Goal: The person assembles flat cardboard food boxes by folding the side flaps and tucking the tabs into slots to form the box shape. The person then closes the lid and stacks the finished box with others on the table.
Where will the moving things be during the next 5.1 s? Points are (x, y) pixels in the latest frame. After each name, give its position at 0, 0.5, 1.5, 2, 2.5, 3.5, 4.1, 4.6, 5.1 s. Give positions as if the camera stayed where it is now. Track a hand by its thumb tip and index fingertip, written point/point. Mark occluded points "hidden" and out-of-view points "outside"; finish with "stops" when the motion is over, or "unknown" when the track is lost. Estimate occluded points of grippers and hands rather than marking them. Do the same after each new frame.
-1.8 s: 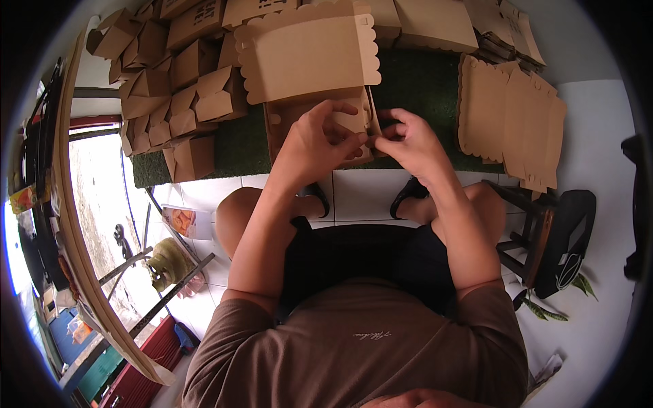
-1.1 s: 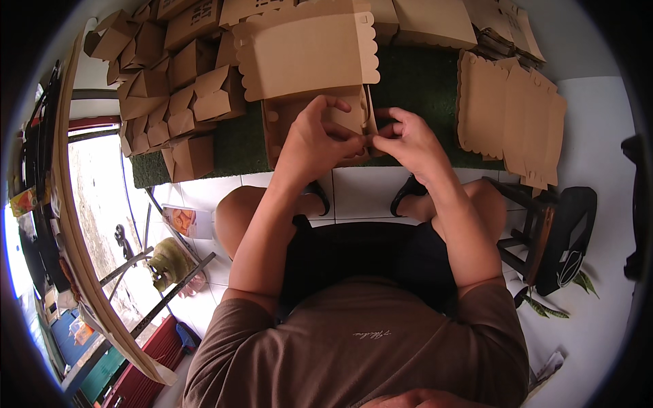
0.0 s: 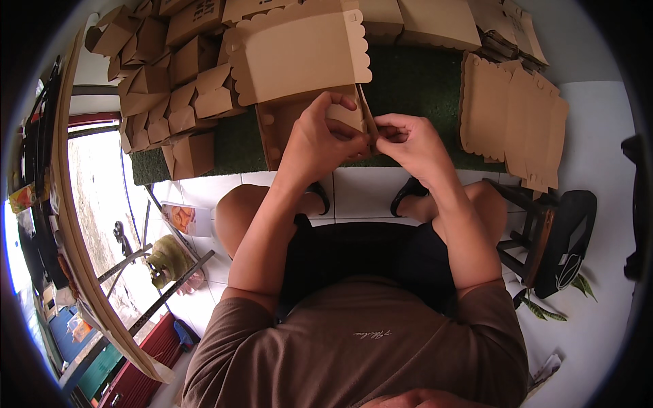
left hand: (364, 142)/(349, 112) (363, 141)/(348, 109) (357, 153)/(351, 119) (361, 150)/(352, 115) (359, 149)/(348, 118) (358, 146)/(347, 116) (360, 148)/(349, 120) (361, 145)/(350, 117) (372, 145)/(348, 120)

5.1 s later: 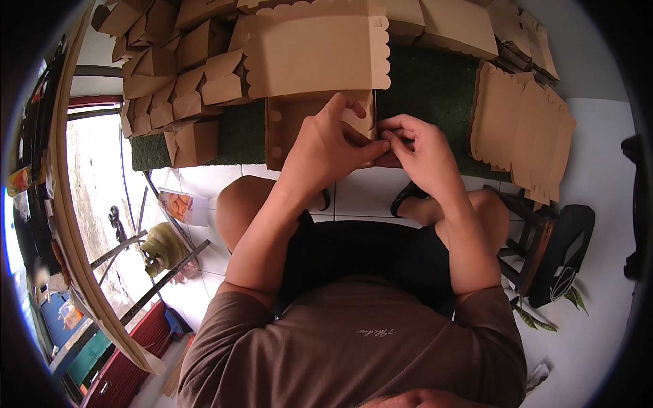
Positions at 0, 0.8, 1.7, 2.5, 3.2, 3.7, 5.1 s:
brown cardboard food box with scalloped lid: (320, 88) (326, 89) (328, 90) (374, 86) (379, 100) (377, 139) (382, 147)
left hand: (383, 145)/(360, 117) (381, 148)/(370, 128) (378, 152)/(375, 130) (309, 66)/(289, 52) (328, 70)/(316, 65) (332, 94)/(317, 75) (335, 67)/(315, 67)
right hand: (386, 132)/(378, 130) (373, 116)/(386, 117) (376, 119)/(391, 118) (419, 104)/(435, 114) (428, 85)/(431, 85) (428, 119)/(429, 117) (439, 88)/(442, 97)

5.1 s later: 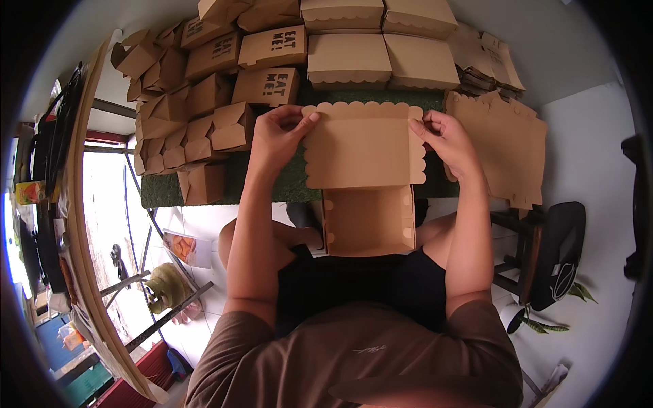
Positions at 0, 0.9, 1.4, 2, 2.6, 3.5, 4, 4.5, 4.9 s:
brown cardboard food box with scalloped lid: (366, 182) (369, 180) (371, 176) (370, 173) (372, 173) (372, 170) (366, 165) (374, 174) (377, 169)
left hand: (321, 116)/(305, 116) (321, 119)/(309, 112) (323, 126)/(311, 113) (324, 121)/(313, 110) (327, 121)/(316, 108) (325, 113)/(324, 102) (321, 109)/(321, 91) (329, 116)/(334, 104) (324, 114)/(328, 107)
right hand: (410, 123)/(414, 131) (414, 115)/(420, 123) (418, 114)/(420, 114) (397, 92)/(406, 74) (328, 95)/(329, 97) (339, 104)/(340, 96) (336, 102)/(340, 89) (343, 110)/(344, 99) (432, 92)/(436, 83)

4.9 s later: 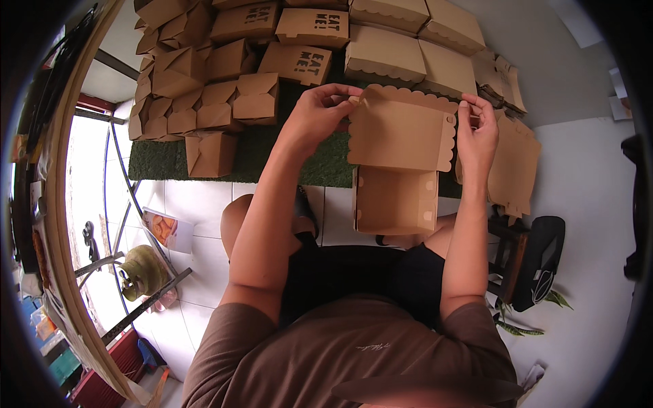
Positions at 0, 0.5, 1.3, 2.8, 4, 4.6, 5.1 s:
brown cardboard food box with scalloped lid: (399, 163) (396, 162) (396, 163) (385, 168) (410, 131) (407, 131) (403, 133)
left hand: (359, 101)/(361, 96) (353, 101)/(355, 92) (350, 101)/(356, 87) (339, 104)/(352, 93) (357, 93)/(355, 70) (364, 94)/(361, 65) (367, 97)/(366, 71)
right hand: (458, 101)/(460, 94) (442, 116)/(444, 107) (448, 105)/(442, 102) (427, 128)/(421, 106) (372, 91)/(371, 92) (377, 97)/(379, 97) (382, 99)/(382, 95)

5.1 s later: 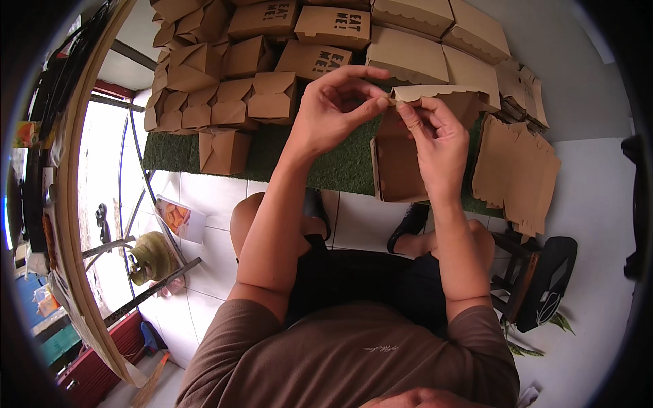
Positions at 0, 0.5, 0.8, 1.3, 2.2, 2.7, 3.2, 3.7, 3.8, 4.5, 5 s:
left hand: (385, 103)/(385, 76) (389, 105)/(389, 80) (387, 107)/(387, 87) (386, 106)/(389, 92) (390, 107)/(391, 92) (391, 108)/(394, 93) (390, 108)/(395, 93) (389, 107)/(393, 93) (390, 107)/(394, 92) (391, 100)/(388, 85) (387, 103)/(388, 79)
right hand: (401, 106)/(401, 102) (401, 107)/(401, 104) (401, 106)/(403, 101) (398, 106)/(402, 98) (403, 105)/(402, 101) (404, 107)/(405, 100) (402, 107)/(404, 100) (400, 107)/(402, 101) (401, 106)/(404, 98) (404, 109)/(400, 101) (413, 125)/(396, 95)

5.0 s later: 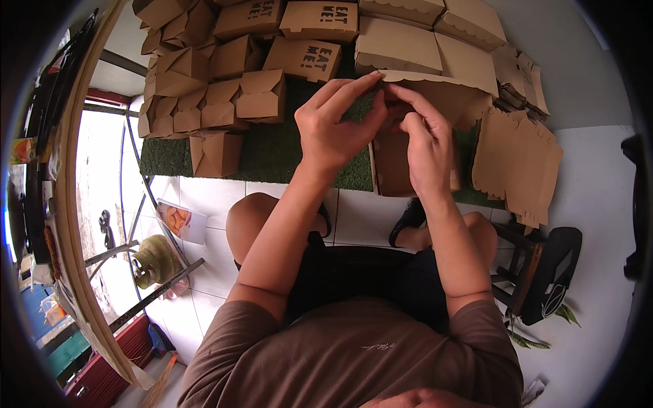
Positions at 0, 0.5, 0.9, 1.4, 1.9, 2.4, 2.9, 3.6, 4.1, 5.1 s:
brown cardboard food box with scalloped lid: (421, 133) (420, 133) (424, 151) (418, 148) (404, 149) (380, 126) (380, 128) (374, 136) stops
left hand: (376, 95)/(375, 70) (364, 91)/(358, 70) (359, 111)/(351, 92) (351, 107)/(337, 87) (334, 101)/(320, 78) (312, 80)/(320, 63) (350, 79)/(344, 78) (425, 111)/(416, 117) (418, 116)/(408, 106) (414, 120)/(405, 110)
right hand: (405, 117)/(385, 87) (391, 121)/(377, 92) (387, 135)/(371, 109) (378, 140)/(366, 104) (397, 138)/(382, 113) (445, 93)/(449, 72) (437, 89)/(436, 81) (431, 112)/(437, 104) (433, 110)/(431, 101) (430, 118)/(426, 110)

